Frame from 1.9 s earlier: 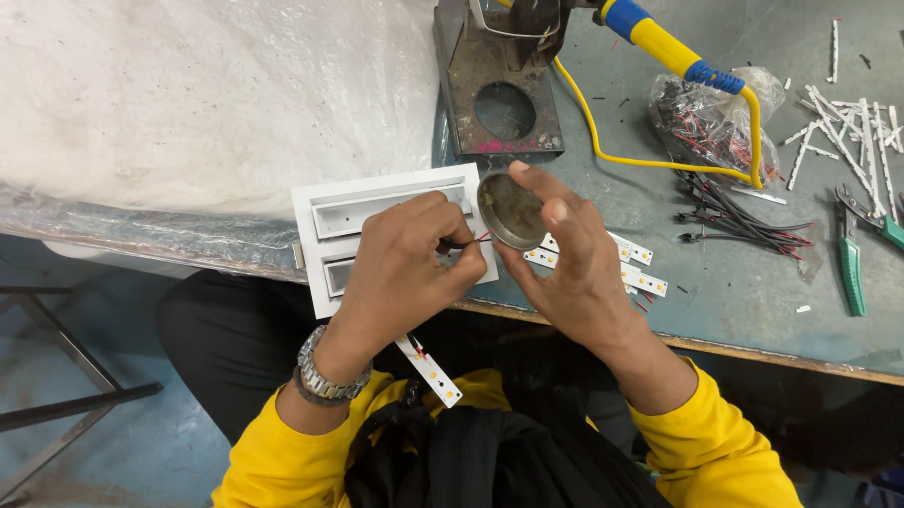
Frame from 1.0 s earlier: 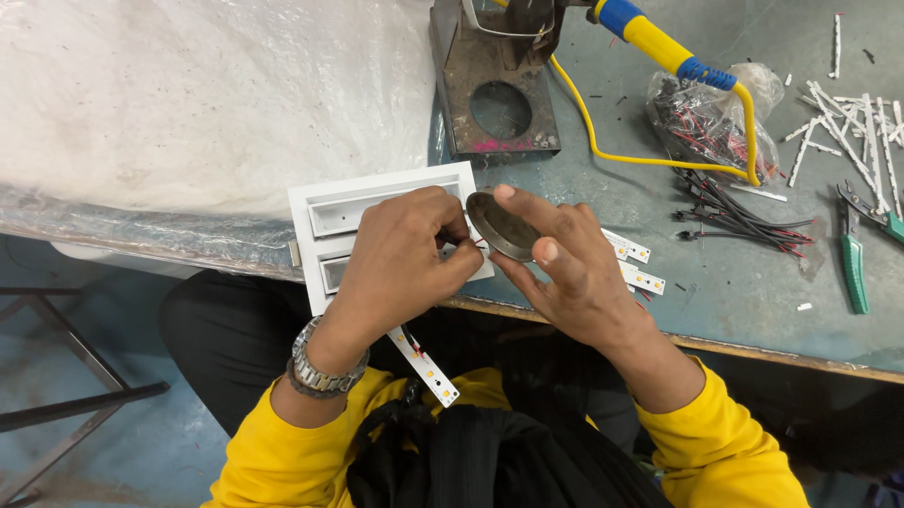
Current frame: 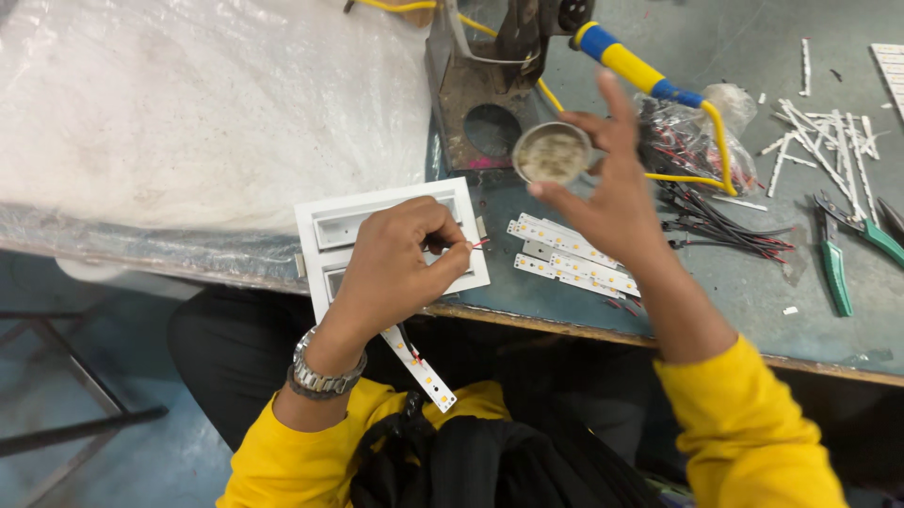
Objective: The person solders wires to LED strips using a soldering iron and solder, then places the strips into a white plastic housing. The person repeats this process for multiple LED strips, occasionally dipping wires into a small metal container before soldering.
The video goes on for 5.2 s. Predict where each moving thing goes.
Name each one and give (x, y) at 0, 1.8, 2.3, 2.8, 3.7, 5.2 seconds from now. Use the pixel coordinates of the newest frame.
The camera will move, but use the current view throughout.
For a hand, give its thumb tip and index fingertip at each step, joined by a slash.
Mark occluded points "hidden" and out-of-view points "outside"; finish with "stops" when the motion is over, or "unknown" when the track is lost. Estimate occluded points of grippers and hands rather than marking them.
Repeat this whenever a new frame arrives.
small round metal tin: (551, 155) (521, 119) stops
red and black wire lead: (476, 246) hidden hidden hidden (442, 214) (450, 256)
right hand: (530, 192)/(607, 81) (606, 256)/(613, 254) (601, 249)/(611, 243) (584, 251)/(597, 242) (569, 261)/(585, 239) (612, 291)/(626, 261)

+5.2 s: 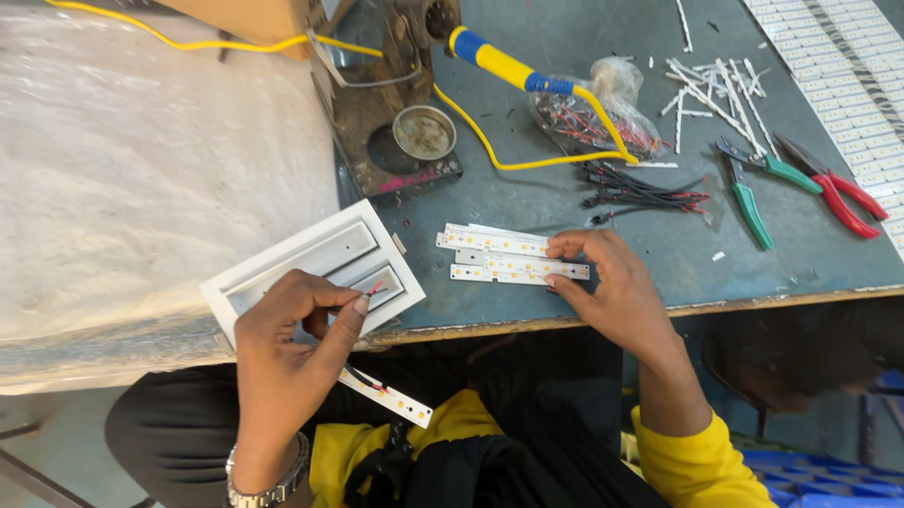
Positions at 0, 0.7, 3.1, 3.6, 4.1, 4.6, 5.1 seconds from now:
white LED strip: (534, 267) (533, 264) hidden hidden hidden (389, 275) (390, 276)
red and black wire lead: (373, 289) (395, 269) hidden hidden hidden hidden (318, 261)
left hand: (361, 302)/(353, 297) (384, 282)/(378, 280) unknown
right hand: (550, 280)/(554, 248) (560, 277)/(566, 239) (392, 289)/(386, 265) (387, 286)/(383, 265) (393, 287)/(366, 259) (413, 279)/(390, 249) (417, 272)/(405, 236)

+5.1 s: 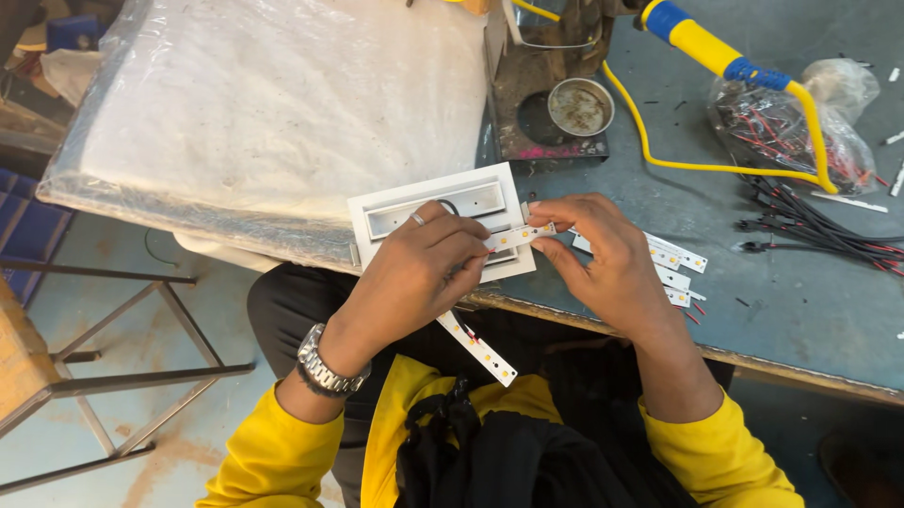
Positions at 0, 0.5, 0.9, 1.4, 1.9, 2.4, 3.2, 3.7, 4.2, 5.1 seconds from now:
yellow and blue soldering iron: (685, 35) (685, 35) (685, 35) (694, 37) (800, 20) (892, 214) (663, 285) (653, 303) (732, 296) (689, 257)
right hand: (534, 244)/(534, 205) (535, 245)/(537, 207) (546, 253)/(551, 210) (697, 65)/(769, 1) (709, 12)/(713, 17) outside (655, 284)/(662, 256) (637, 288)/(646, 266) (738, 288)/(742, 271) (666, 246)/(670, 234)

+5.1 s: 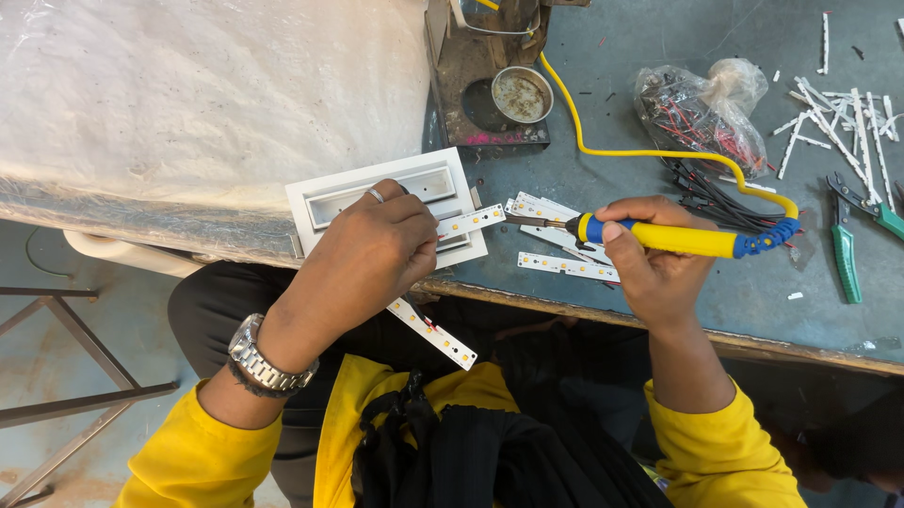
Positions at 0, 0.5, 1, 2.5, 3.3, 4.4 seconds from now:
yellow and blue soldering iron: (629, 233) (753, 252) (624, 269) stops
right hand: (607, 225)/(610, 214) (752, 237)/(778, 229) (607, 267)/(608, 252) stops

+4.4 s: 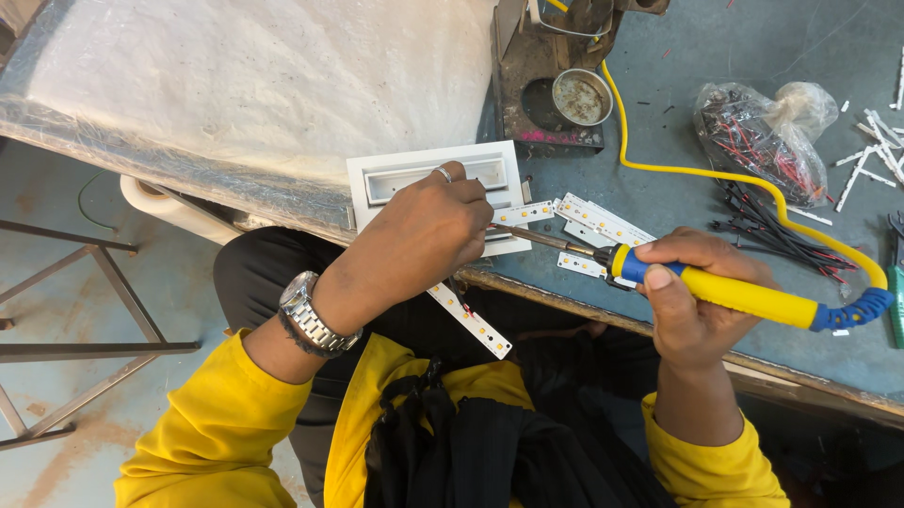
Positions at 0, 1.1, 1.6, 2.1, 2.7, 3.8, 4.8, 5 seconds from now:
yellow and blue soldering iron: (671, 275) (687, 236) (677, 217) (626, 199) (674, 209) (594, 189) (581, 205) (582, 213)
white LED strip: (504, 217) (537, 199) (520, 163) (496, 187) (533, 219) (489, 225) (494, 230) (494, 232)
red and black wire lead: hidden (505, 212) (492, 175) (483, 174) (516, 221) (476, 216) (455, 226) (454, 228)
left hand: (476, 232)/(467, 233) (494, 213)/(497, 210) (495, 182)/(487, 180) (479, 178)/(474, 175) (513, 228)/(508, 223) (472, 214)/(461, 219) (475, 233)/(464, 233) (476, 237)/(465, 235)
right hand: (654, 270)/(650, 258) (610, 254)/(653, 236) (560, 235)/(642, 216) (532, 217)/(591, 198) (570, 233)/(648, 212) (522, 231)/(560, 195) (519, 240)/(551, 208) (519, 243)/(553, 213)

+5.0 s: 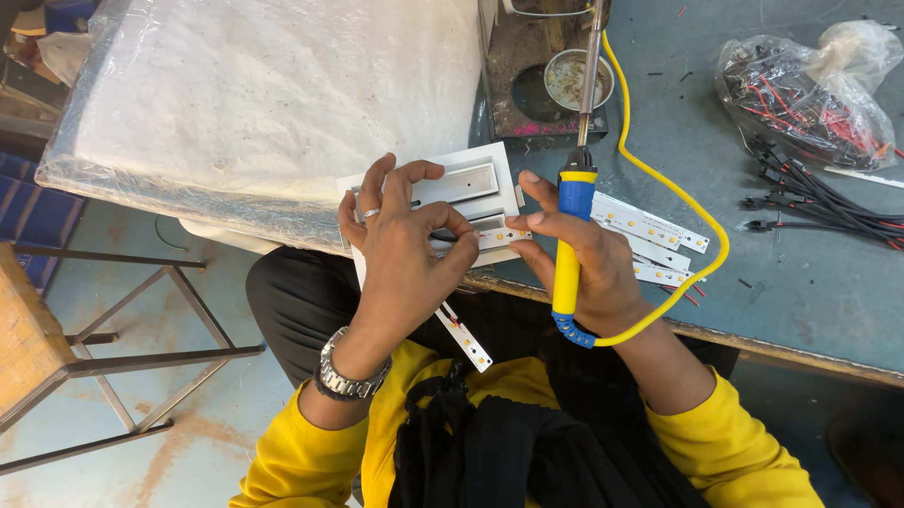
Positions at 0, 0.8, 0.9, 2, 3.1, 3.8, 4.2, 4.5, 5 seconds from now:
yellow and blue soldering iron: (573, 212) (575, 221) (575, 221) (563, 184) outside outside outside outside (702, 233)
white LED strip: (486, 238) (488, 242) (489, 242) (483, 228) (466, 229) (467, 232) (477, 229) (494, 228) (488, 231)
red and black wire lead: (448, 237) (448, 239) (449, 239) (465, 228) (446, 227) (447, 233) (457, 231) (461, 231) (468, 232)
left hand: (471, 244)/(460, 243) (472, 247)/(460, 245) (472, 247)/(460, 245) (472, 233)/(461, 236) (444, 243)/(433, 249) (442, 252)/(433, 250) (459, 243)/(447, 250) (471, 240)/(466, 242) (472, 236)/(461, 244)
right hand: (514, 247)/(538, 217) (516, 249)/(543, 225) (514, 250)/(543, 227) (504, 227)/(527, 189) outside outside outside outside (708, 266)/(715, 197)

